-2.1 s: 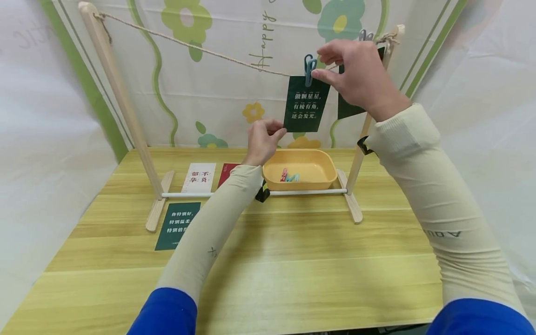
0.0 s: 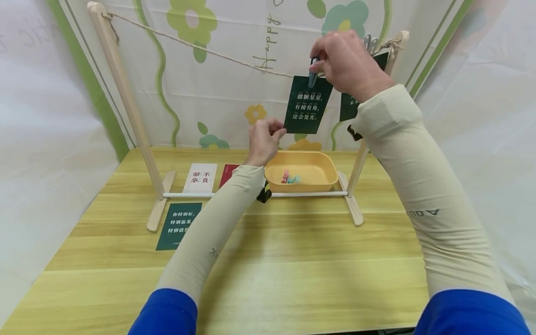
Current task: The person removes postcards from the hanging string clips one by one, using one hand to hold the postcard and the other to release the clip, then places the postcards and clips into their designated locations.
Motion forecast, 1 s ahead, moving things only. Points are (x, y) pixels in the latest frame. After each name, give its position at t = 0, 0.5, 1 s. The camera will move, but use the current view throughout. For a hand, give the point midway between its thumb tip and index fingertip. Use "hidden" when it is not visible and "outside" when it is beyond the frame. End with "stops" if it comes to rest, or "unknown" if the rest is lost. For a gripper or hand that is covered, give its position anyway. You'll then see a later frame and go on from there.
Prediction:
right hand: (313, 59) (314, 55) (315, 44)

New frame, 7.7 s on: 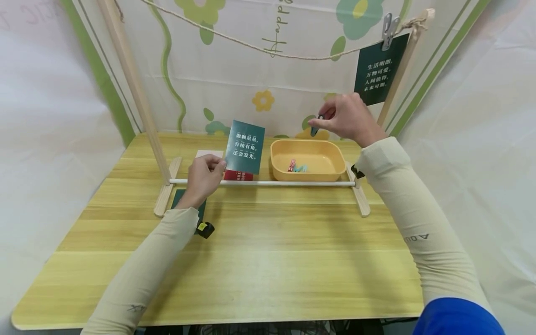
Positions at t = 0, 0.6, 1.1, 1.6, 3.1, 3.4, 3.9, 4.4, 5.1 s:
dark green postcard with three lines of text: (245, 147) (241, 156) (238, 162) (236, 168) (231, 194) (231, 199) (230, 206) (228, 207) (227, 209)
teal clothespin: (316, 127) (315, 132) (316, 134) (316, 136) (314, 147) (313, 149) (311, 155) (309, 158) (307, 163)
left hand: (224, 164) (219, 173) (216, 179) (213, 186) (208, 211) (208, 217) (208, 222) (206, 224) (199, 229)
right hand: (316, 121) (316, 126) (316, 129) (316, 131) (314, 145) (313, 146) (309, 154) (307, 157) (306, 162)

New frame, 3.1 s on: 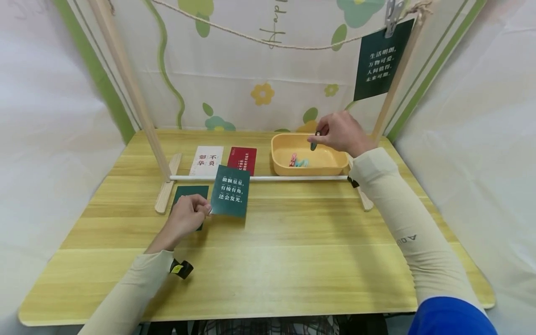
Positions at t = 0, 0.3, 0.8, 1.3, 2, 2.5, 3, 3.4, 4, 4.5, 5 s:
dark green postcard with three lines of text: (230, 192) (229, 198) (227, 205) (224, 206) (221, 208) (219, 208) (220, 209) (224, 213) stops
teal clothespin: (314, 142) (313, 144) (311, 151) (309, 153) (308, 158) (308, 159) (305, 163) stops
left hand: (207, 209) (208, 215) (207, 220) (206, 222) (199, 227) (197, 226) (203, 221) (207, 212) (212, 204) (217, 198) (223, 193)
right hand: (314, 139) (314, 141) (310, 149) (308, 152) (307, 157) (307, 157) (309, 155) (308, 151) (306, 141) (308, 140) (311, 136)

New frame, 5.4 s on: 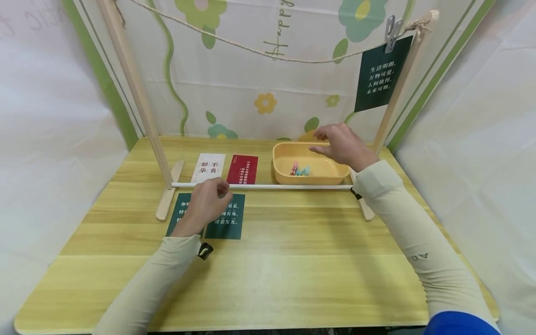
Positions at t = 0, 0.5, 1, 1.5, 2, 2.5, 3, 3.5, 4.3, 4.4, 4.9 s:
left hand: (229, 192) (235, 188) (239, 185) (247, 179) (252, 174) (257, 166) (266, 161) (278, 154) (294, 145) (297, 144) (311, 137)
right hand: (313, 143) (316, 141) (324, 136) (331, 128) (341, 117) (350, 104) (360, 92) (362, 88) (382, 58) (384, 54) (400, 33)

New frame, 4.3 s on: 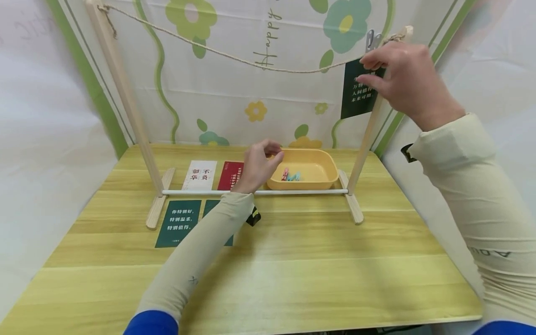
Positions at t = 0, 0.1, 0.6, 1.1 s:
left hand: (283, 151) (286, 149) (300, 143) (313, 134)
right hand: (363, 69) (365, 65) (378, 46) (386, 31)

